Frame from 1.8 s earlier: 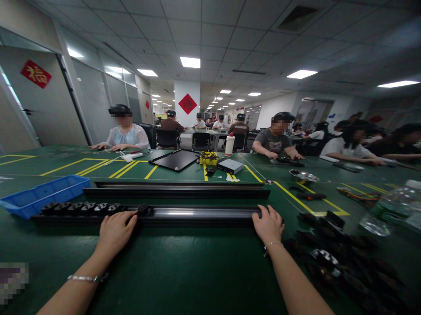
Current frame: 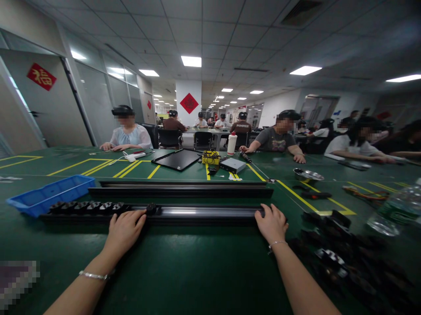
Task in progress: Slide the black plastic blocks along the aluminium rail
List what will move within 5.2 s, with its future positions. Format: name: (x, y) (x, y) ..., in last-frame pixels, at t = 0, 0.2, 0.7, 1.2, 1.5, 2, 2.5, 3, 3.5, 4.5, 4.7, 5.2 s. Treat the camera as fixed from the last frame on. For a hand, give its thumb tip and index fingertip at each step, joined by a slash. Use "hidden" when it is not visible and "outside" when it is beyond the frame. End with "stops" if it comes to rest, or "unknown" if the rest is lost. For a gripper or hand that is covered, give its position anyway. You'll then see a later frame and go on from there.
black plastic slider block: (153, 209) (154, 210) (154, 210) (155, 210) (155, 210) (158, 211) (158, 210) (161, 209) (162, 210) (164, 210) stops
left hand: (143, 216)/(145, 212) (144, 217)/(146, 212) (147, 217)/(146, 213) (147, 217)/(148, 213) (148, 217)/(149, 213) (151, 218)/(151, 213) (153, 220)/(152, 208) (155, 221)/(155, 207) (157, 222)/(156, 207) (157, 224)/(158, 212) stops

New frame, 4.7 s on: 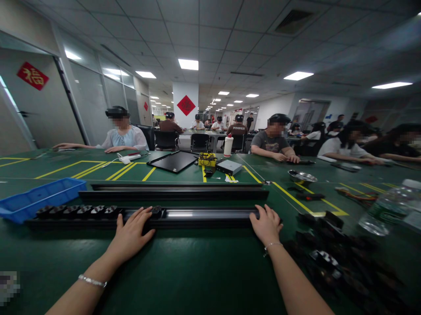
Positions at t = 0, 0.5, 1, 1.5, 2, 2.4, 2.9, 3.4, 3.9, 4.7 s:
black plastic slider block: (158, 213) (160, 212) (161, 212) (161, 212) (163, 211) (165, 212) (166, 211) (166, 211) stops
left hand: (152, 228)/(153, 215) (152, 227)/(155, 214) (154, 230)/(155, 213) (154, 229)/(155, 213) (155, 230)/(157, 213) (155, 230)/(159, 213) (156, 230)/(159, 212) (159, 231)/(160, 213) stops

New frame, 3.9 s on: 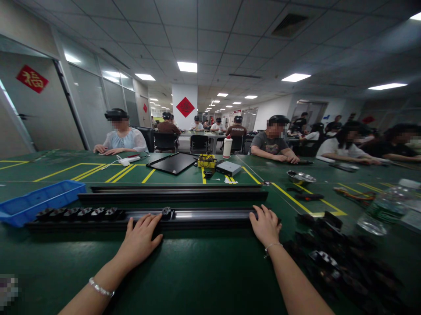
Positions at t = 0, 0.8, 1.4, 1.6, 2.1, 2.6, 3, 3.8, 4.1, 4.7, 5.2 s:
black plastic slider block: (168, 214) (169, 214) (169, 214) (170, 214) (171, 214) (171, 213) (172, 214) (174, 213) (175, 213) stops
left hand: (158, 233)/(160, 215) (159, 233)/(162, 215) (159, 234)/(162, 214) (160, 235)/(161, 214) (159, 235)/(162, 215) (159, 234)/(163, 214) (160, 234)/(163, 214) (161, 234)/(165, 214) (162, 234)/(166, 214) (167, 232)/(170, 215) (169, 233)/(172, 215)

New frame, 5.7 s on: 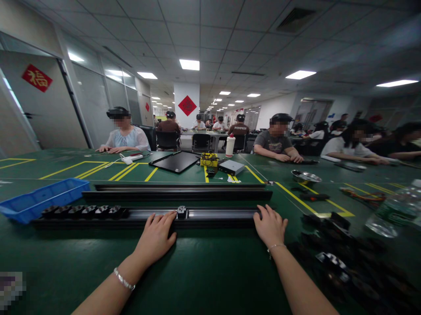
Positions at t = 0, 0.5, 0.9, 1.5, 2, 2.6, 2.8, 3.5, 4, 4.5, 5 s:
black plastic slider block: (182, 213) (183, 213) (184, 213) (185, 212) (186, 212) (188, 212) (188, 213) (191, 213) (194, 213) stops
left hand: (173, 232)/(177, 214) (173, 232)/(178, 214) (174, 231)/(178, 214) (175, 231)/(179, 214) (175, 231)/(180, 214) (175, 231)/(181, 213) (175, 232)/(181, 214) (186, 232)/(187, 215) (188, 231)/(189, 216) stops

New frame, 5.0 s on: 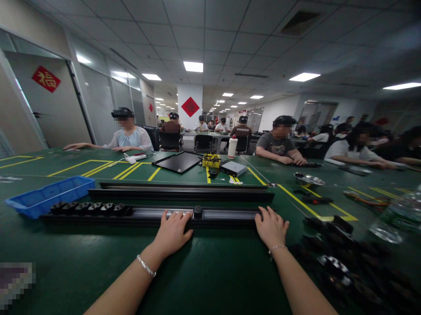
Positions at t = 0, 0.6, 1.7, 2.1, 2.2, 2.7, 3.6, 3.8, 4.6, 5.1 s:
black plastic slider block: (198, 213) (201, 213) (204, 213) (205, 214) (206, 213) (206, 213) (210, 213) (212, 213) (213, 213) (215, 213)
right hand: (259, 214)/(260, 208) (259, 213)/(260, 208) (230, 223)/(224, 214) (219, 234)/(209, 219) (219, 233)/(209, 218) (217, 231)/(209, 218) (222, 229)/(212, 218) (223, 228)/(214, 218) (224, 227)/(215, 220) (226, 227)/(217, 221)

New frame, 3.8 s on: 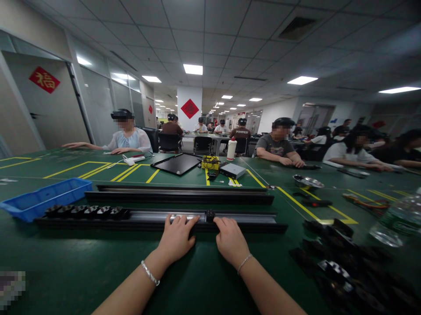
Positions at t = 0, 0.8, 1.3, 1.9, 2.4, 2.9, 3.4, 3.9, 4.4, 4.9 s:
black plastic slider block: (210, 216) (212, 216) (214, 216) (215, 217) (216, 216) (218, 217) stops
right hand: (222, 232)/(213, 221) (223, 231)/(214, 223) (225, 231)/(217, 224) (226, 229)/(218, 224) (226, 229)/(218, 224) (228, 227)/(220, 224) stops

